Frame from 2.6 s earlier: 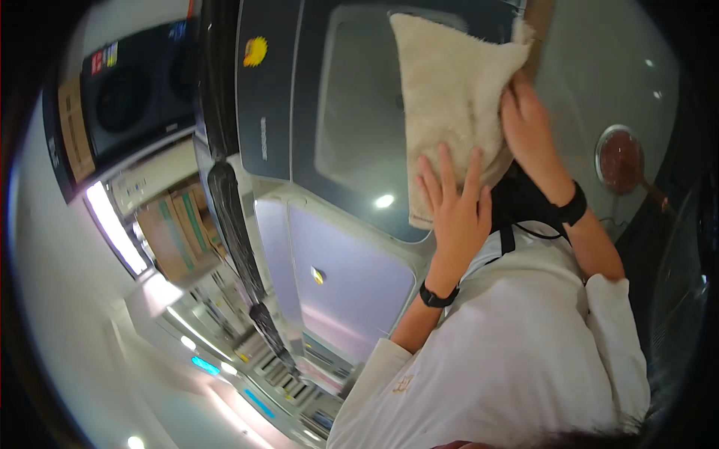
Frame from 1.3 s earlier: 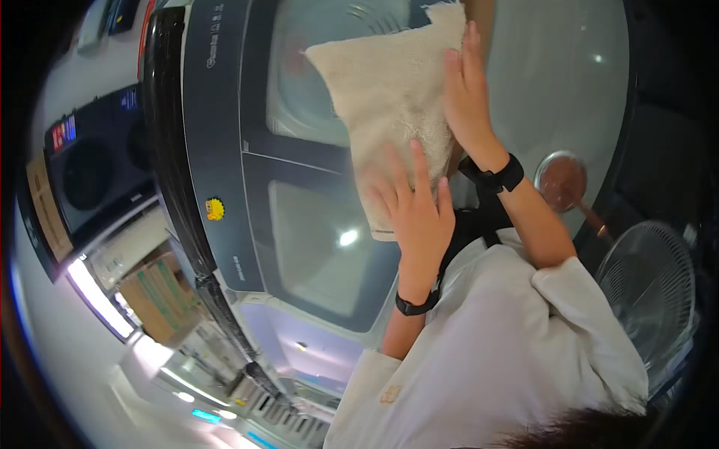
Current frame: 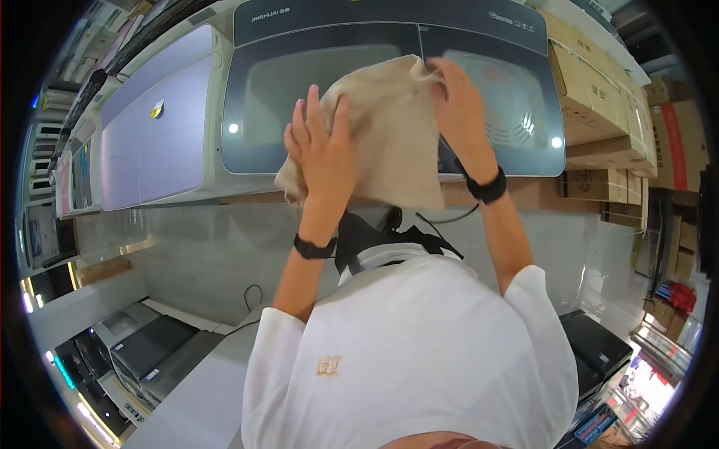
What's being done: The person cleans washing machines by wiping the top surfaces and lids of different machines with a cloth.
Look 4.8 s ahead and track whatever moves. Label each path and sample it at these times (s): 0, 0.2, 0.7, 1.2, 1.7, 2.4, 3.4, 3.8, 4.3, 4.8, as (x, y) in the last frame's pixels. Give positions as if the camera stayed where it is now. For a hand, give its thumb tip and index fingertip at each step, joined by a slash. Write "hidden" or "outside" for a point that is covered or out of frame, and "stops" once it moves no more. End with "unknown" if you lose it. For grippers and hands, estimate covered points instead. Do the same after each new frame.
beige cleaning cloth: (380, 132) (376, 131) (389, 143) (410, 177) (390, 215) (390, 127) (333, 123) (277, 117) (260, 121) (290, 139)
left hand: (342, 137)/(347, 104) (361, 160)/(358, 135) (346, 172)/(339, 159) (377, 194)/(377, 189) (338, 213)/(341, 207) (380, 162)/(371, 129) (318, 153)/(304, 124) (249, 129)/(233, 112) (231, 150)/(218, 132) (289, 170)/(273, 138)
right hand: (433, 90)/(436, 71) (409, 137)/(408, 114) (416, 178)/(410, 162) (432, 170)/(425, 147) (457, 213)/(468, 209) (418, 170)/(420, 139) (364, 174)/(360, 139) (302, 126)/(293, 96) (285, 124)/(261, 105) (317, 187)/(300, 158)

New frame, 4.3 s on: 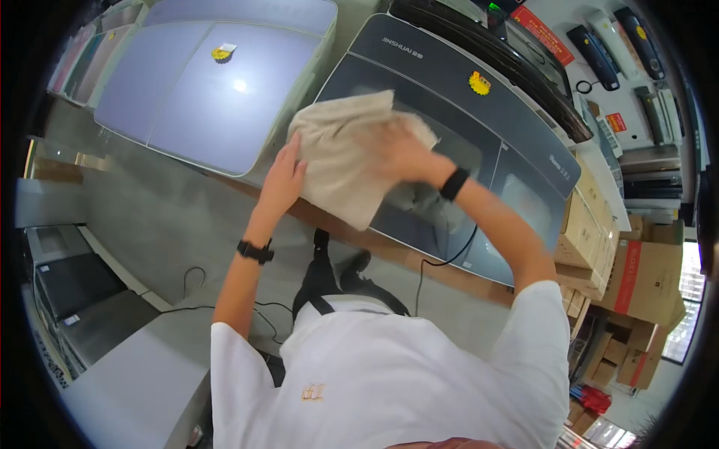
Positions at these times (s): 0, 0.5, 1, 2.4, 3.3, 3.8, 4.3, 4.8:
beige cleaning cloth: (348, 152) (370, 188) (514, 238) (538, 226) (528, 135) (515, 193) (464, 187) (460, 203)
left hand: (301, 161)/(295, 132) (349, 213)/(351, 176) (483, 262)/(495, 236) (531, 235)/(535, 209) (513, 115)/(517, 91) (486, 207)/(498, 181) (447, 194)/(443, 159) (439, 226)/(447, 193)
right hand: (370, 170)/(356, 136) (379, 246)/(377, 214) (514, 266)/(523, 251) (547, 238)/(557, 226) (542, 143)/(557, 131) (513, 224)/(524, 201) (472, 208)/(478, 177) (455, 243)/(464, 217)

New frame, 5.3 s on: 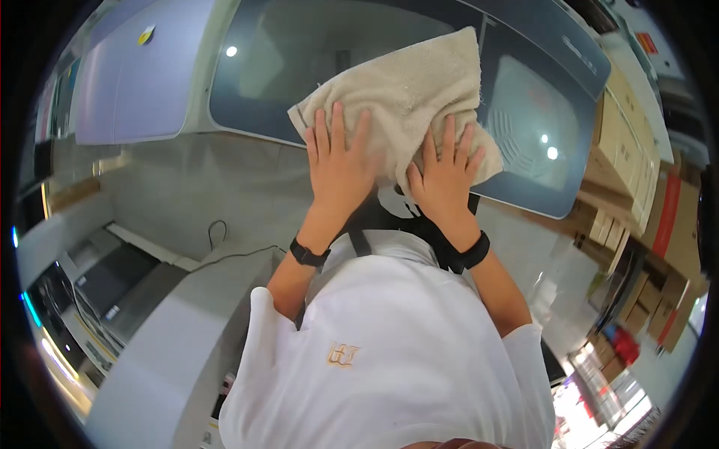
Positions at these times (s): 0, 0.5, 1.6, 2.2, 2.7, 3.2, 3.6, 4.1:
beige cleaning cloth: (399, 107) (302, 107) (445, 131) (459, 137) (541, 170) (555, 175) (557, 178) (562, 184)
left hand: (377, 151)/(367, 111) (300, 145)/(277, 128) (399, 168)/(416, 157) (411, 178)/(430, 156) (499, 206)/(525, 184) (525, 215)/(545, 194) (539, 219)/(554, 196) (547, 221)/(563, 198)
right hand: (412, 166)/(426, 129) (345, 160)/(322, 135) (460, 186)/(454, 165) (469, 191)/(469, 168) (540, 197)/(558, 185) (565, 191)/(576, 180) (558, 202)/(551, 185) (563, 191)/(553, 175)

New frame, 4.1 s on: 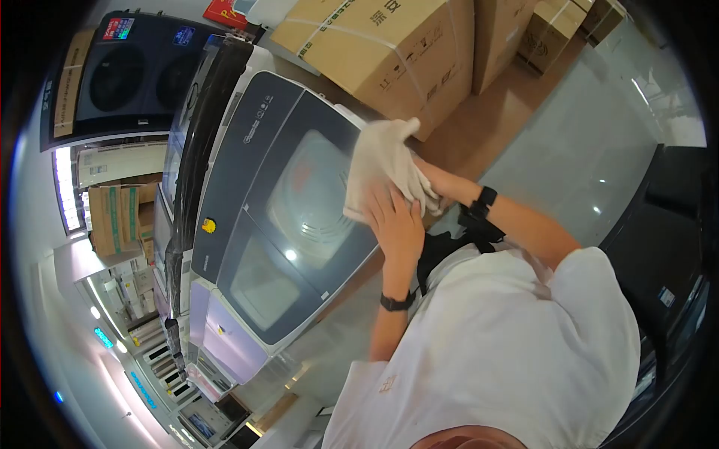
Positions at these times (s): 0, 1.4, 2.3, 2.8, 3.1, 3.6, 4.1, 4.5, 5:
beige cleaning cloth: (385, 166) (345, 234) (289, 303) (271, 329) (281, 317) (284, 322) (283, 321) (273, 334) (268, 304)
left hand: (417, 206)/(391, 181) (346, 261)/(319, 262) (291, 311)/(274, 320) (271, 340)/(268, 344) (288, 331)/(289, 330) (289, 332)/(284, 333) (296, 320)/(292, 320) (276, 342)/(273, 336) (268, 319)/(253, 319)
right hand: (402, 158)/(387, 161) (388, 223)/(368, 201) (321, 308)/(298, 300) (307, 336)/(287, 333) (302, 313)/(285, 308) (306, 314)/(288, 309) (307, 329)/(290, 326) (292, 331)/(275, 327) (282, 282)/(264, 280)

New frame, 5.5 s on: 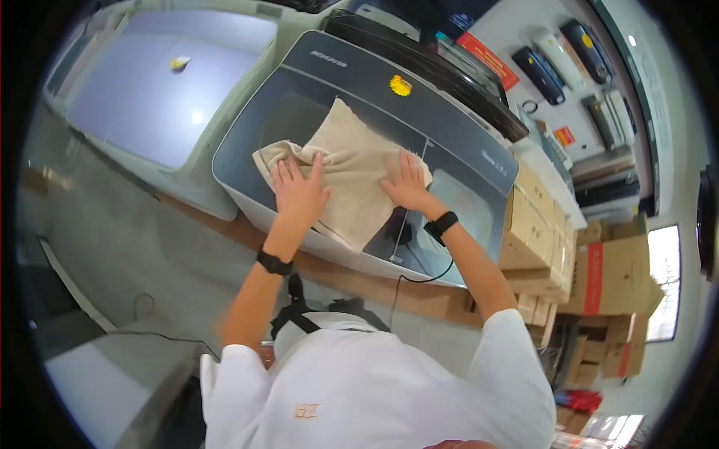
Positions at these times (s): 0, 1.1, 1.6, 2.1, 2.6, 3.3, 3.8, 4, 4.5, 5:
beige cleaning cloth: (348, 174) (445, 208) (475, 163) (456, 181) (431, 189) (300, 138) (265, 131) (252, 151) (259, 145) (274, 159)
left hand: (326, 188)/(317, 153) (428, 227)/(430, 190) (467, 176)/(466, 143) (446, 199)/(441, 162) (419, 205)/(422, 169) (282, 151)/(266, 119) (233, 137)/(233, 134) (226, 172)/(222, 165) (233, 164)/(218, 147) (277, 182)/(271, 152)
right hand: (381, 185)/(386, 156) (465, 238)/(469, 215) (481, 184)/(494, 163) (471, 199)/(476, 178) (446, 221)/(454, 191) (326, 184)/(330, 149) (277, 163)/(281, 131) (270, 214)/(264, 174) (277, 175)/(275, 144) (297, 198)/(298, 170)

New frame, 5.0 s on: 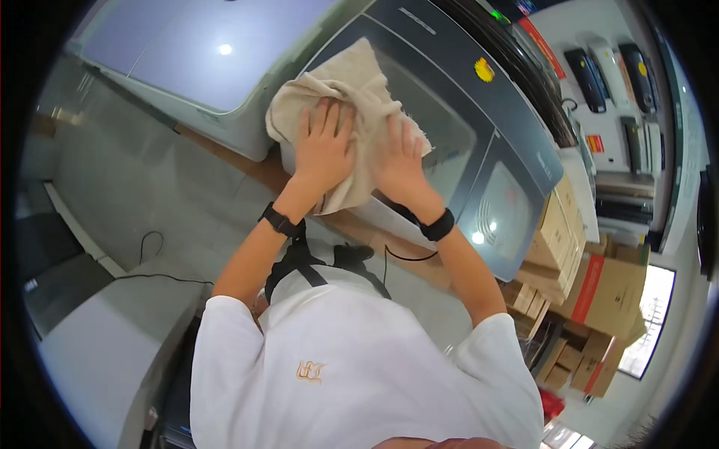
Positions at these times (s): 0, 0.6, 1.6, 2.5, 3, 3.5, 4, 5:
beige cleaning cloth: (351, 118) (370, 135) (395, 166) (458, 197) (496, 236) (514, 244) (514, 247) (458, 207)
left hand: (351, 145)/(351, 111) (395, 173)/(393, 155) outside (434, 229)/(455, 205) (465, 268)/(489, 251) (485, 280)/(507, 251) (486, 288)/(508, 260) (439, 233)/(451, 207)
right hand: (368, 164)/(374, 135) (394, 190)/(413, 156) (427, 206)/(448, 182) (462, 231)/(482, 217) (497, 267)/(512, 258) (516, 276)/(522, 269) (514, 269)/(526, 260) (454, 258)/(461, 234)

